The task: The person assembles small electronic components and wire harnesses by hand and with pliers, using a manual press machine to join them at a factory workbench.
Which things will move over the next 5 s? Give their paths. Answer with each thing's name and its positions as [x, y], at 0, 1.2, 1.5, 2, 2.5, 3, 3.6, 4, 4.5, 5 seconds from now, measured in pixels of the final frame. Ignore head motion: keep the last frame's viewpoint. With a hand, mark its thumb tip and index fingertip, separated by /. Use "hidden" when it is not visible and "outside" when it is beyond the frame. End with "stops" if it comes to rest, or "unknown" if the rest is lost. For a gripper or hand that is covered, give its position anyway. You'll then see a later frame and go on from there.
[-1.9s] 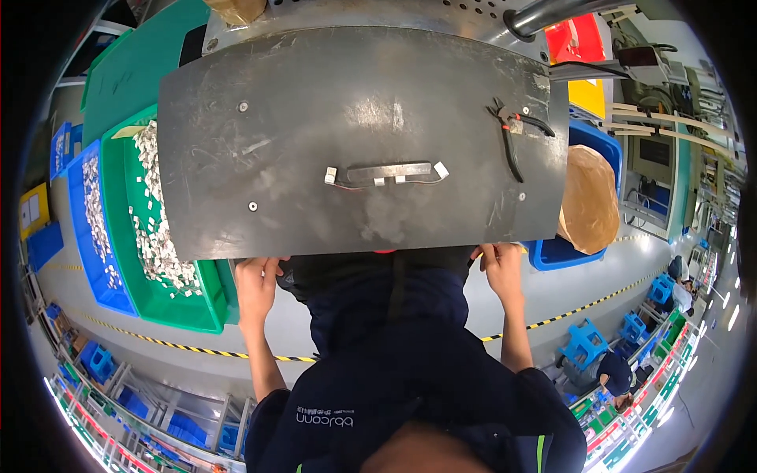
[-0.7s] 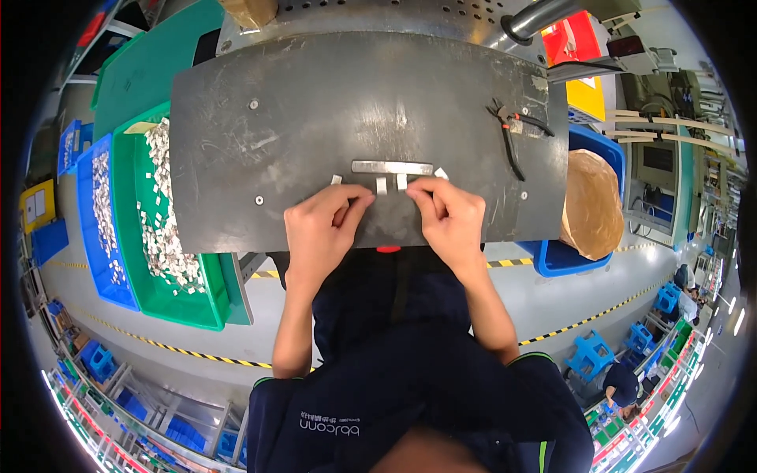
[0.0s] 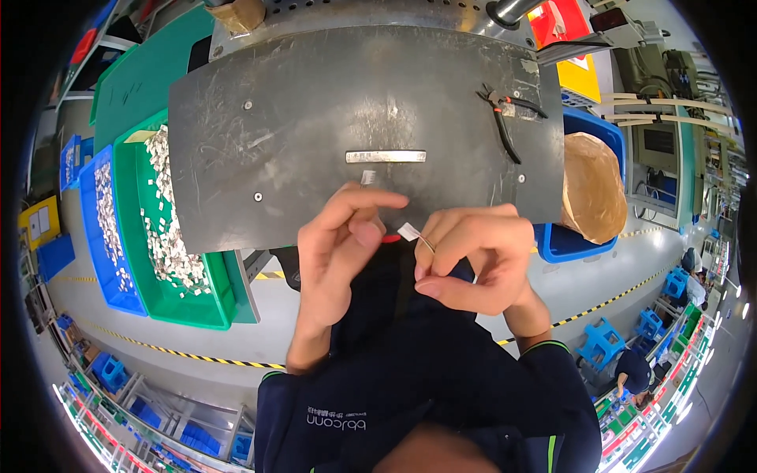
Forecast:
short wire harness with white connectors: [369, 181] [329, 185] [355, 190] [376, 197] [384, 188] [348, 198] hidden hidden hidden hidden
short wire harness with white connectors: [423, 241] [446, 215] [434, 204] [423, 194] [393, 192] [353, 208] hidden hidden hidden hidden
left hand: [372, 221]/[388, 202] [357, 212]/[374, 200] [367, 217]/[382, 200] [386, 213]/[388, 202] [391, 210]/[395, 196] [308, 227]/[310, 219] [143, 210]/[134, 207] [169, 196]/[167, 198] [148, 213]/[151, 205] [171, 205]/[164, 205]
right hand: [413, 282]/[433, 274] [464, 223]/[438, 220] [440, 220]/[424, 212] [418, 211]/[424, 196] [398, 210]/[403, 195] [357, 227]/[346, 210] [415, 190]/[407, 188] stops

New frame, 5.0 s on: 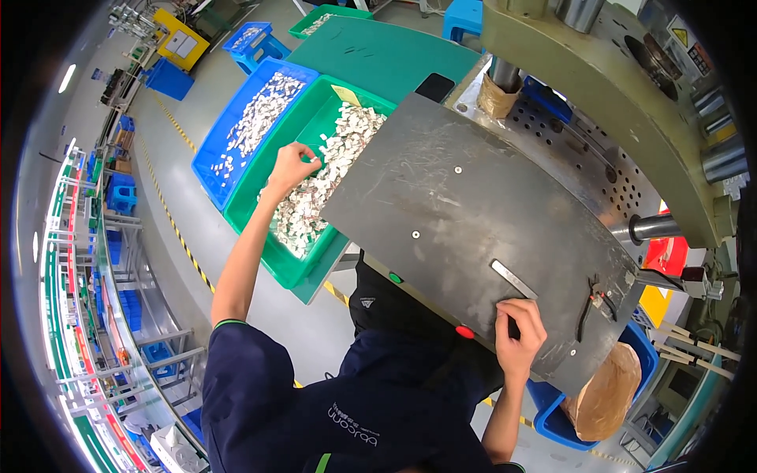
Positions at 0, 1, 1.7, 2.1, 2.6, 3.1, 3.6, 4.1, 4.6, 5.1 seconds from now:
short wire harness with white connectors: hidden [470, 318] [511, 328] [495, 308] [507, 315] [512, 316] [508, 312] [499, 303] [503, 297] [504, 295]
short wire harness with white connectors: hidden [471, 324] [550, 255] [550, 255] [550, 255] [550, 255] [550, 255] [550, 250] [571, 256] [533, 283]
left hand: [317, 163]/[309, 157] [451, 336]/[459, 329] [483, 282]/[497, 269] [499, 283]/[504, 270] [501, 286]/[500, 274] [501, 286]/[501, 272] [500, 284]/[501, 273] [498, 284]/[497, 275] [502, 277]/[502, 269] [504, 275]/[504, 269]

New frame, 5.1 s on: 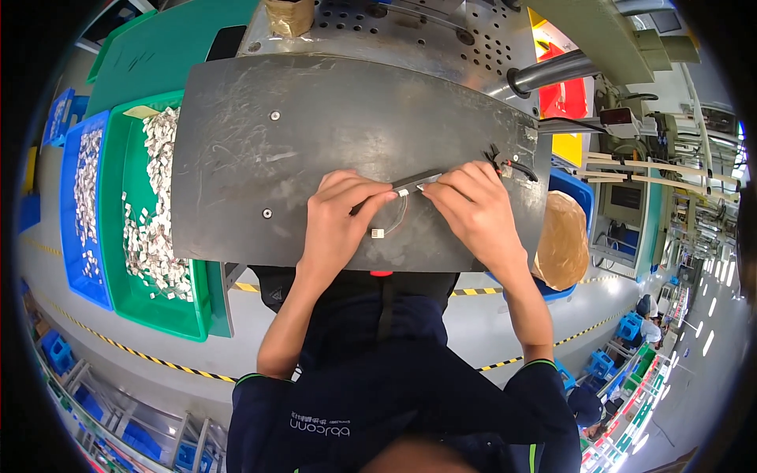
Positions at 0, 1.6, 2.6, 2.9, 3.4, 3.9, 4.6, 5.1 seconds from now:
flat metal bar: [408, 183] [412, 191] [422, 96] stops
short wire harness with white connectors: [400, 216] [392, 216] [402, 109] [400, 108] [401, 106] [401, 105] [401, 106] [389, 107]
short wire harness with white connectors: [425, 192] [427, 221] [428, 109] [425, 110] [427, 109] [427, 108] [427, 108] [436, 113]
left hand: [388, 195]/[385, 189] [391, 202]/[393, 189] [395, 117]/[390, 101] [392, 114]/[388, 107] [391, 112]/[389, 106] [393, 112]/[390, 106] [392, 112]/[390, 106] [379, 111]/[377, 104]
right hand: [434, 198]/[434, 189] [409, 203]/[411, 188] [420, 119]/[431, 110] [419, 117]/[423, 110] [419, 117]/[422, 109] [419, 117]/[423, 108] [419, 117]/[422, 108] [425, 123]/[431, 115]

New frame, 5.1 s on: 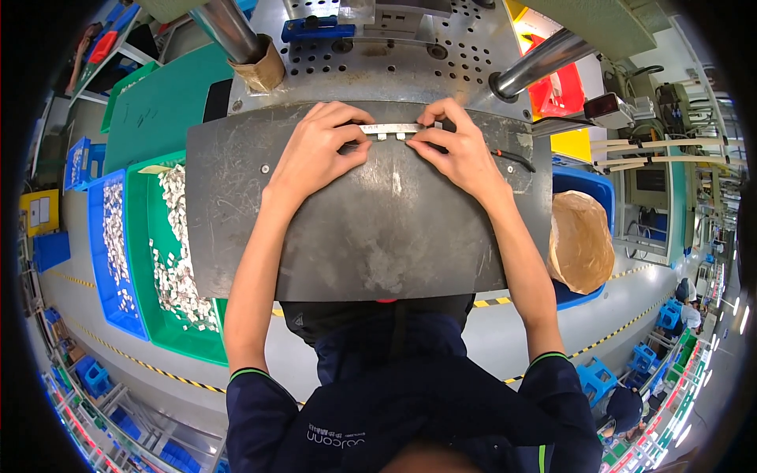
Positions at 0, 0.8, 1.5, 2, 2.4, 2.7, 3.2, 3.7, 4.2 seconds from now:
short wire harness with white connectors: [370, 141] [362, 143] [378, 128] [367, 127] [356, 127] stops
short wire harness with white connectors: [413, 140] [415, 137] [415, 124] [423, 124] stops
square metal mold cover block: hidden hidden hidden hidden [425, 163] [401, 210] [499, 134] stops
grooved metal mold base: hidden hidden hidden hidden [417, 184] [395, 224] [393, 189] [392, 178] [393, 180]
metal bar with two wire harnesses attached: hidden hidden hidden hidden [395, 148] [398, 158] [403, 175] [403, 175] [402, 169]
left hand: [363, 145]/[360, 138] [365, 143]/[359, 135] [380, 133]/[375, 129] [383, 127]/[377, 114] [356, 219]/[354, 187] [366, 236]/[375, 195] [371, 217]/[366, 177] [369, 196]/[369, 163] [349, 188]/[366, 164]
right hand: [412, 147]/[416, 139] [422, 145]/[425, 136] [404, 118]/[413, 93] outside [409, 185]/[426, 131] [387, 232]/[393, 183] [469, 146]/[500, 122] [450, 176]/[450, 148] [434, 177]/[431, 159]

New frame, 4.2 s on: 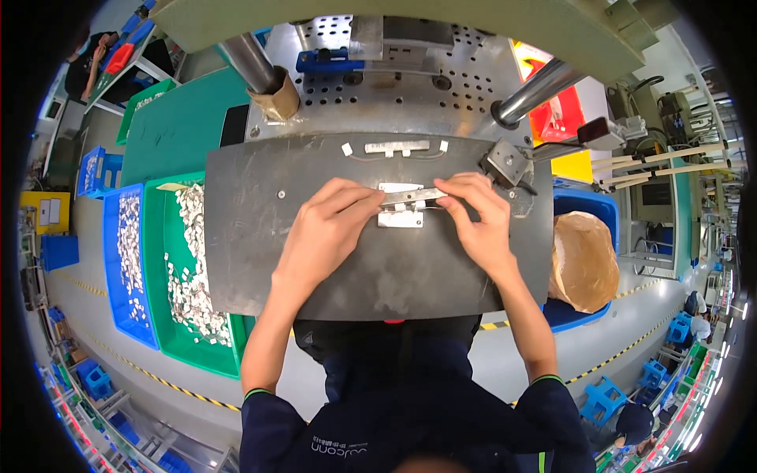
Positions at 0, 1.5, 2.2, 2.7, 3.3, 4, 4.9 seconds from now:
flat metal bar: [396, 147] [402, 193] stops
short wire harness with white connectors: [367, 158] [371, 202] [373, 205] [372, 202] hidden hidden [367, 204]
short wire harness with white connectors: [428, 156] [429, 203] stops
black pliers with orange trim: [523, 187] [523, 187] [523, 187] [523, 187] [523, 187] [512, 218] [516, 206]
square metal mold cover block: [505, 163] [505, 163] [505, 163] [505, 163] [505, 163] [505, 163] [501, 187]
metal bar with two wire harnesses attached: [409, 196] [399, 261] stops
left hand: [360, 213]/[376, 191] [383, 207]/[394, 187] [378, 213]/[397, 194] [376, 201]/[394, 182] [384, 200]/[385, 188] [484, 170]/[500, 137] [483, 203]/[501, 167]
right hand: [440, 203]/[437, 186] [427, 210]/[419, 193] [422, 213]/[410, 194] [423, 205]/[414, 180] [399, 203]/[400, 193] [506, 231]/[521, 205] [505, 221]/[517, 224]

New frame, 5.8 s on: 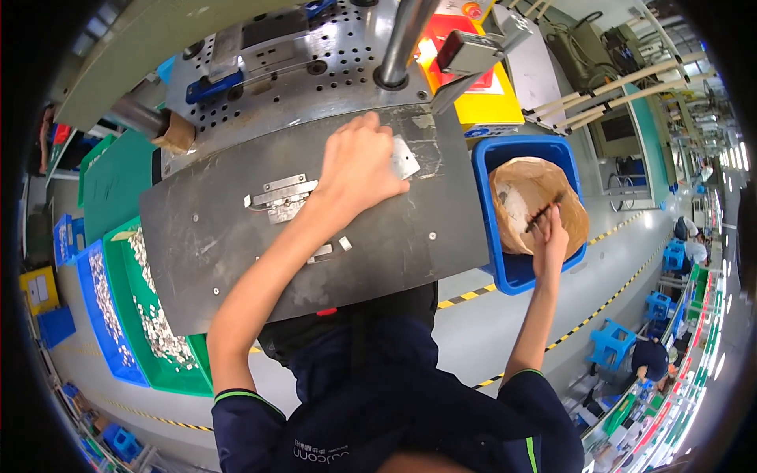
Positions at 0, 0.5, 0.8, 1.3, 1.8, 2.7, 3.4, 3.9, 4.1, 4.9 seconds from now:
black pliers with orange trim: [545, 214] [396, 231] [487, 185] [523, 185] [404, 179] stops
square metal mold cover block: [400, 158] [354, 205] [338, 250] [324, 300] [331, 296] [299, 198] [274, 47] hidden hidden hidden
grooved metal mold base: [286, 201] [286, 201] [286, 201] [286, 201] [286, 201] [306, 217] [282, 56] hidden hidden hidden
left hand: [392, 179]/[380, 142] [366, 225]/[359, 182] [348, 260]/[320, 232] [327, 317]/[323, 281] [324, 318]/[320, 282] [300, 224]/[291, 170] [271, 46]/[273, 22] [285, 185]/[290, 177] [290, 180]/[296, 174] [286, 201]/[290, 192]
right hand: [554, 209]/[537, 209] [384, 260]/[398, 272] [473, 201]/[472, 225] [508, 194]/[504, 203] [360, 316]/[336, 296] [324, 223]/[304, 170] [289, 43]/[295, 22] [289, 42]/[302, 17] [296, 34]/[303, 18] [281, 45]/[280, 24]

